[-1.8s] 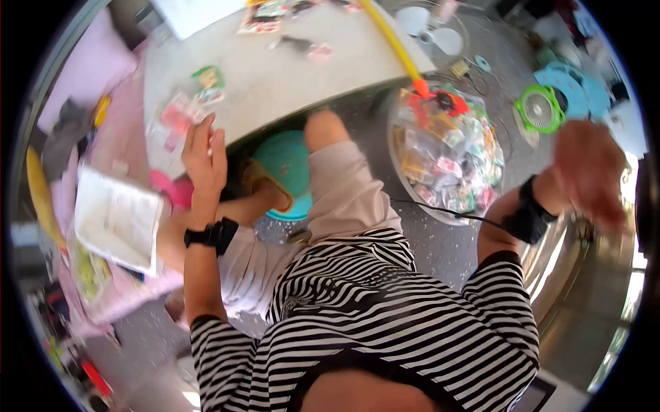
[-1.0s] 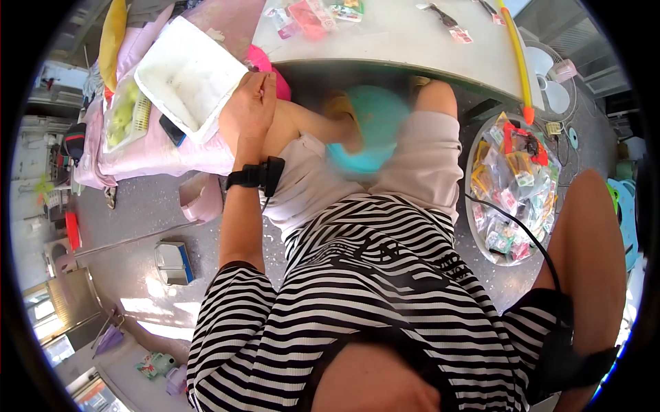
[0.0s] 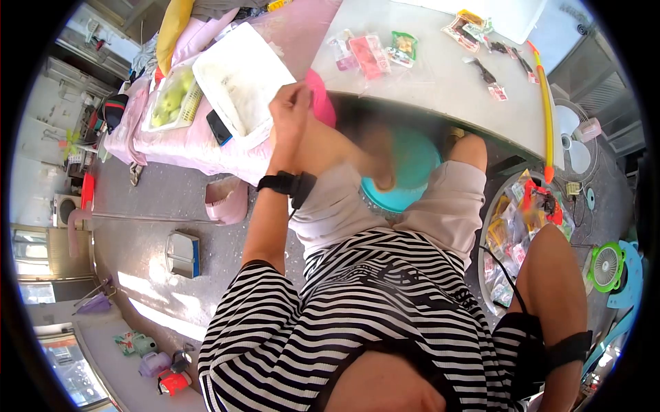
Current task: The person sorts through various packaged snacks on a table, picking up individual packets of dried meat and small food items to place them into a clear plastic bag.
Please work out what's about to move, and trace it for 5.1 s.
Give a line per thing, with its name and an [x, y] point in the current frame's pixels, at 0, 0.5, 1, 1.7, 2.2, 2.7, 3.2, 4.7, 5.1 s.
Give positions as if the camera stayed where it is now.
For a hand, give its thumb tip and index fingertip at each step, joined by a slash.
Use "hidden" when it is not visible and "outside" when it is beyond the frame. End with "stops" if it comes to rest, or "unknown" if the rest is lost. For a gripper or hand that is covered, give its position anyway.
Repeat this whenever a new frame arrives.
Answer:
clear plastic bag: hidden [245, 89] [278, 27] [411, 54] [416, 51] [435, 69] [437, 78] [440, 84] [445, 85]
yellow snack packet: [469, 19] [469, 19] [469, 19] [469, 19] [469, 19] [469, 19] [469, 19] [478, 125] [458, 132]
left hand: [305, 90]/[305, 85] [265, 118]/[260, 116] [280, 44]/[284, 52] [431, 95]/[425, 81] [418, 76]/[412, 78] [418, 90]/[420, 82] [418, 98]/[425, 90] [422, 96]/[424, 88] [434, 107]/[441, 99]
right hand: outside/[511, 396] [571, 381]/[534, 351] [501, 74]/[473, 72] [439, 70]/[440, 81] [447, 99]/[453, 99] [455, 84]/[459, 87] [477, 60]/[485, 65] [500, 130]/[495, 127] [477, 132]/[473, 133]

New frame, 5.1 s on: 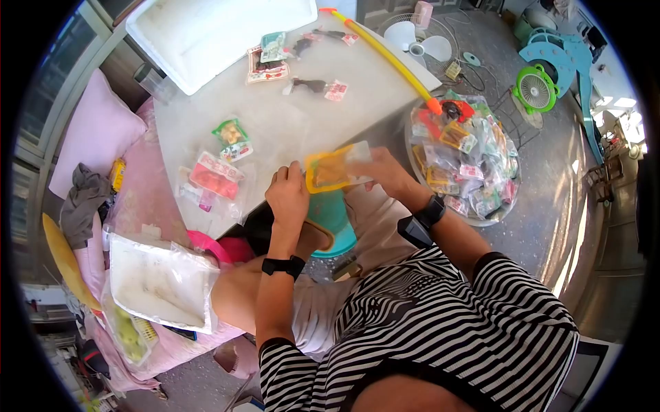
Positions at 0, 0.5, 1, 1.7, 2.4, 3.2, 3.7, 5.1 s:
clear plastic bag: [289, 146] [299, 147] [277, 136] [272, 135] [268, 142] [265, 140] [266, 147] [273, 132]
yellow snack packet: [335, 169] [300, 146] [273, 134] [272, 132] [272, 134] [272, 135] hidden [275, 134]
red snack packet: [216, 176] [216, 176] [216, 176] [216, 176] [216, 176] [252, 85] [228, 131] [228, 152]
large red-bordered dried meat packet: [267, 65] [267, 65] [267, 65] [267, 65] [267, 65] [267, 65] [267, 65] [340, 69]
left hand: [299, 174]/[298, 163] [305, 176]/[305, 157] [288, 173]/[288, 154] [291, 172]/[288, 155] [290, 172]/[285, 156] [290, 176]/[283, 156] [292, 173]/[285, 155] [291, 170]/[288, 152]
right hand: [351, 166]/[348, 166] [326, 162]/[329, 175] [306, 149]/[297, 151] [337, 110]/[334, 110] [231, 141]/[234, 134] [256, 82]/[257, 87] [232, 127]/[239, 133] [370, 76]/[369, 73]

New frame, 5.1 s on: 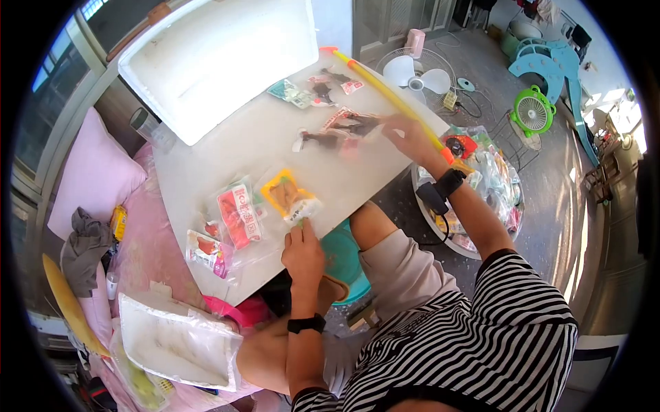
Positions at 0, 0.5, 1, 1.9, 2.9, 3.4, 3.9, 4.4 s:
clear plastic bag: [289, 198] [296, 197] [302, 198] [298, 197] [289, 195] stops
large red-bordered dried meat packet: [353, 124] [369, 129] [442, 109] hidden hidden hidden hidden hidden
clear drumstick packet with red label: [322, 91] [322, 91] [322, 91] [322, 91] [322, 91] [328, 103] [352, 146] [356, 159]
clear drumstick packet with red label: [341, 80] [341, 80] [341, 80] [341, 80] [339, 81] [337, 82] [364, 125] [373, 139]
right hand: [386, 133]/[385, 129] [399, 137]/[407, 121] [471, 129]/[463, 131] [477, 205]/[474, 202] [318, 101]/[322, 76] [318, 100]/[322, 86] [359, 163]/[350, 141] [362, 176]/[353, 152]

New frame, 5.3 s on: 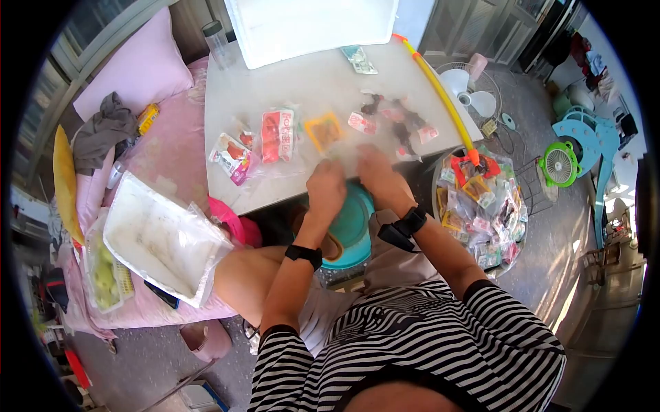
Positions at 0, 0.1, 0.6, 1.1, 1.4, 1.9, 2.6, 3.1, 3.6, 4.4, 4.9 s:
clear plastic bag: [328, 139] [329, 137] [337, 142] [350, 154] [344, 153] [356, 147] [353, 154] [356, 149] [347, 140] [340, 135] [339, 139]
yellow snack packet: [325, 134] [327, 133] [331, 140] [363, 180] [366, 136] [277, 96] stops
clear drumstick packet with red label: [401, 134] [401, 134] [401, 134] [401, 134] [402, 132] [403, 128] [400, 183] [363, 161] [341, 140] [337, 136] [337, 137]
clear drumstick packet with red label: [415, 121] [415, 121] [415, 121] [415, 121] [415, 121] [415, 121] [415, 121] [415, 121] [415, 121] [409, 106] [440, 130]
left hand: [339, 170]/[340, 162] [340, 170]/[341, 161] [334, 169]/[336, 156] [338, 172]/[339, 161] [333, 170]/[336, 158] [351, 177]/[354, 168] [346, 173]/[345, 166] [357, 179]/[362, 165] [356, 177]/[363, 165] [347, 175]/[351, 161] [349, 172]/[350, 163]
right hand: [359, 159]/[357, 150] [357, 160]/[356, 150] [354, 159]/[356, 166] [395, 164]/[393, 167] [414, 115]/[410, 118] [399, 161]/[411, 133] [430, 196]/[421, 194] [393, 174]/[382, 173] [371, 166]/[365, 174] [396, 106]/[407, 102] [447, 123]/[445, 116]

